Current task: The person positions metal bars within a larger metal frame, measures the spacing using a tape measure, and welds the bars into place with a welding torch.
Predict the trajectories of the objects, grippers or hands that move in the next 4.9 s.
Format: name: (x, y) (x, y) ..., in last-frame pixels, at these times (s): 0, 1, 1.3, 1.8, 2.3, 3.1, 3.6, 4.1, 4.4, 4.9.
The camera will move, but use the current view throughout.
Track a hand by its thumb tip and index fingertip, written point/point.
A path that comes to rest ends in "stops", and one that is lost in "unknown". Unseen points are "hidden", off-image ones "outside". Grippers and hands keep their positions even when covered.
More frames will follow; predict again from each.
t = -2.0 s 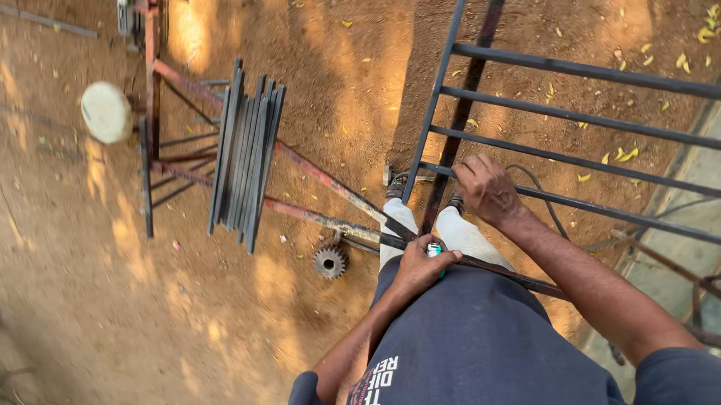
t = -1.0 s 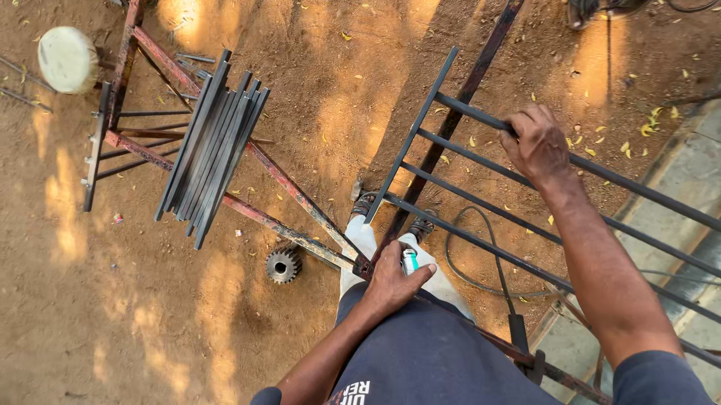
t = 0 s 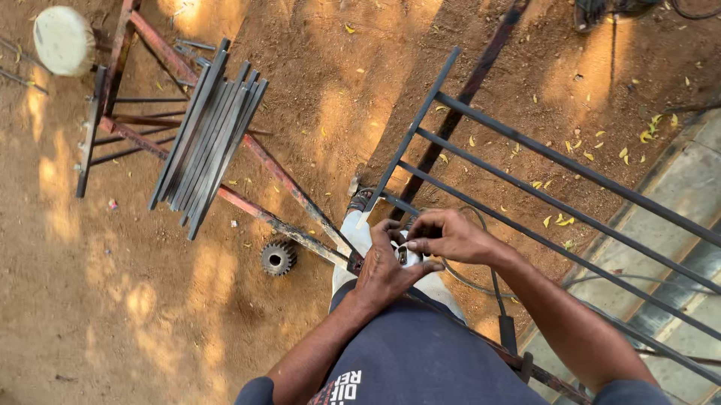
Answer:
white and teal tape measure: (407, 253) (365, 247) (365, 246) (365, 248) (365, 251) (369, 271) (366, 275) stops
long square metal bar: (608, 183) (621, 191) (618, 189) (619, 189) (619, 186) (601, 169) (609, 173) (631, 183) (628, 178) (625, 178)
left hand: (438, 268)/(395, 220) (375, 240)/(374, 242) (376, 235)/(373, 237) (376, 238)/(374, 239) (378, 240)/(378, 243) (397, 267)/(368, 238) (386, 280)/(369, 252) (472, 208)/(489, 188) (521, 123)/(534, 102) (510, 129)/(518, 117)
right hand: (411, 250)/(408, 243) (503, 144)/(514, 130) (509, 137)/(519, 133) (513, 140)/(519, 137) (521, 141)/(524, 136) (533, 138)/(534, 138) (532, 140)/(534, 137) (524, 128)/(527, 130) (532, 118)/(532, 123) (524, 130)/(531, 128)

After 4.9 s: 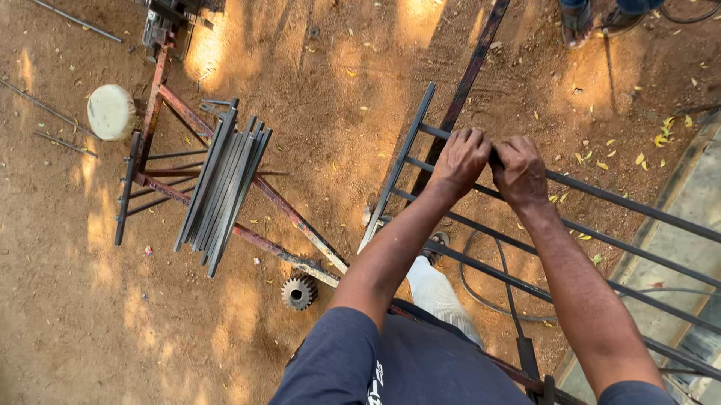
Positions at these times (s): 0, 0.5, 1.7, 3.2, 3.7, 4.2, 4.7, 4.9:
black welding electrode holder: (531, 364) hidden (537, 383) (535, 266) (484, 220) (480, 216) stops
long square metal bar: (586, 188) (577, 191) (604, 199) (605, 195) (591, 188) (585, 186) stops
left hand: (476, 154)/(481, 142) (469, 152)/(476, 150) (518, 165)/(524, 158) (528, 167)/(530, 162) (528, 165)/(531, 157) (525, 164)/(527, 160) stops
right hand: (489, 153)/(496, 151) (507, 214)/(513, 208) (556, 367)/(525, 349) (494, 283)/(564, 246) (441, 242)/(511, 205) (442, 238)/(503, 202) stops

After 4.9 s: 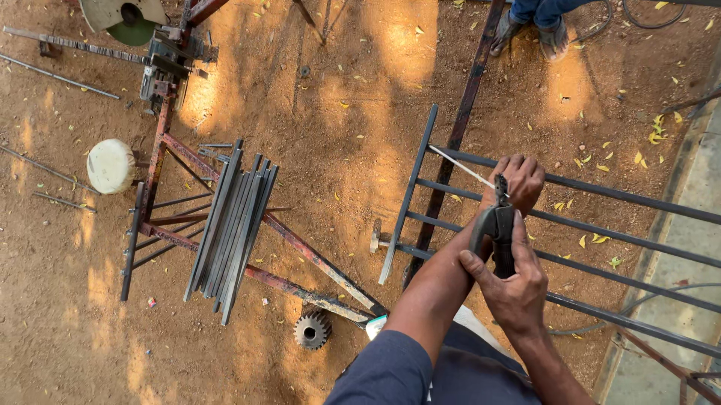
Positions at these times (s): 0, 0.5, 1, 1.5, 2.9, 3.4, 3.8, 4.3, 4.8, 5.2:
white and teal tape measure: (375, 327) (375, 327) (375, 327) (375, 327) (375, 327) (375, 327) (375, 327) (423, 348) (476, 370) outside
black welding electrode holder: (498, 232) (500, 228) (501, 228) (538, 233) outside hidden hidden hidden outside outside
short square metal bar: hidden hidden hidden hidden hidden hidden hidden hidden (278, 231) (370, 231)
long square metal bar: (591, 189) (591, 188) (590, 189) (587, 189) (628, 200) (544, 160) (606, 186) stops
left hand: (534, 178)/(533, 174) (533, 178)/(533, 173) (534, 177)/(533, 174) (536, 178)/(538, 167) (513, 183)/(526, 181) (550, 177)/(561, 150) (243, 252)/(264, 262) (245, 268)/(231, 270) (279, 251)/(288, 245) (350, 258)/(362, 248)
right hand: (461, 258)/(519, 213) (462, 255)/(519, 210) (462, 254)/(515, 208) (487, 255)/(550, 212) outside unknown

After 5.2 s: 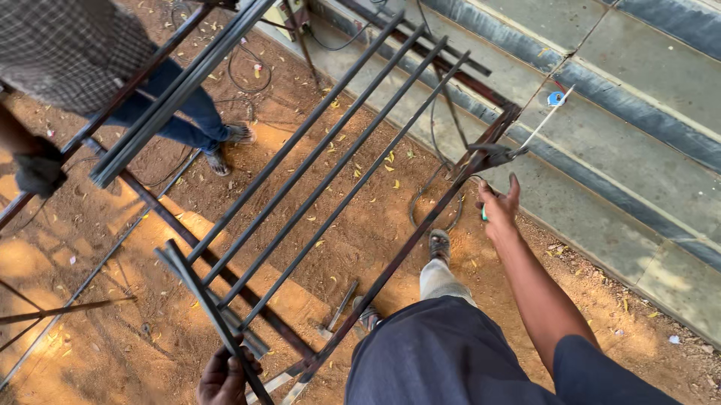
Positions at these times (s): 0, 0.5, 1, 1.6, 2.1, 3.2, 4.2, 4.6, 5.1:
white and teal tape measure: (486, 211) (534, 173) hidden hidden hidden (510, 33) (407, 17) (377, 12) (375, 23)
black welding electrode holder: (487, 158) (532, 140) (486, 29) outside outside outside outside outside (364, 9)
short square metal bar: (222, 326) (328, 288) (313, 235) (348, 241) (394, 231) (410, 83) (401, 159) (401, 166) (406, 167)
left hand: (234, 356)/(237, 341) (339, 301)/(336, 293) (323, 248)/(322, 240) (367, 249)/(359, 245) (422, 238)/(413, 237) (425, 88)/(419, 92) (404, 161)/(403, 163) stops
right hand: (481, 180)/(507, 175) (524, 156)/(522, 145) outside outside (365, 9)/(365, 3) (497, 32)/(490, 31) (362, 7)/(356, 8) (363, 14)/(362, 4) (364, 22)/(362, 18)

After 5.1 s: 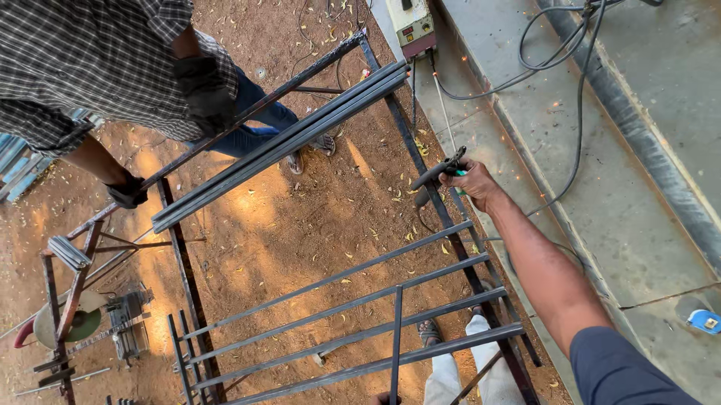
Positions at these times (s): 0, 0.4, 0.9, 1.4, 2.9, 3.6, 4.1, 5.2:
white and teal tape measure: (458, 172) (458, 171) (529, 193) (602, 339) (557, 354) (554, 349) (552, 350) (550, 355)
short square metal bar: (395, 366) (396, 358) (408, 351) (488, 293) (501, 271) stops
left hand: (394, 368)/(396, 363) (394, 363)/(396, 357) (403, 358)/(405, 346) (490, 297)/(491, 293) (512, 288)/(499, 277) (513, 286)/(498, 279) (513, 285)/(502, 278) (510, 286)/(495, 279)
right hand: (437, 178)/(441, 166) (437, 175)/(438, 168) (508, 182)/(509, 177) (569, 323)/(573, 311) (530, 342)/(542, 327) (528, 338)/(541, 333) stops

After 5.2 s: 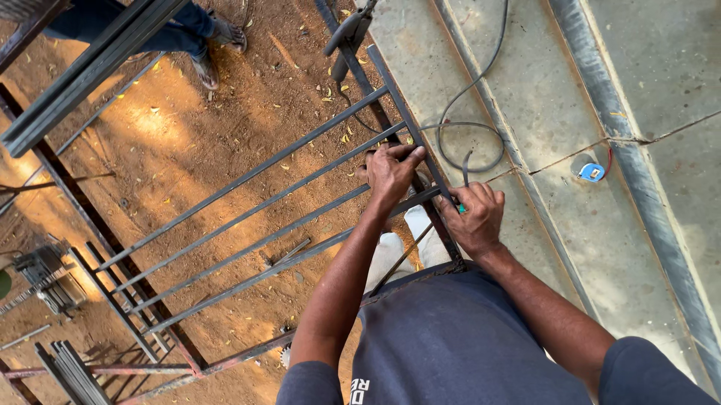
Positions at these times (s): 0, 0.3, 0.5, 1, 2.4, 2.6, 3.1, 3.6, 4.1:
white and teal tape measure: (460, 208) (458, 208) (458, 208) (468, 203) (454, 314) (462, 317) (500, 307) (497, 300) (496, 299)
short square metal bar: (413, 130) (411, 130) (411, 130) (414, 130) (422, 164) (422, 164) (424, 160) (425, 149) (419, 144)
left hand: (426, 153)/(414, 151) (424, 152)/(412, 151) (423, 152)/(411, 152) (422, 150)/(412, 147) (453, 328)/(449, 303) (451, 309)/(441, 294) (421, 180)/(415, 181) (433, 151)/(420, 151) (428, 146)/(423, 156)
right hand: (438, 201)/(449, 195) (436, 201)/(447, 196) (436, 201)/(447, 196) (445, 197)/(455, 190) (447, 321)/(456, 303) (455, 318)/(463, 302) (492, 305)/(500, 293) (489, 296)/(497, 283) (487, 294)/(495, 284)

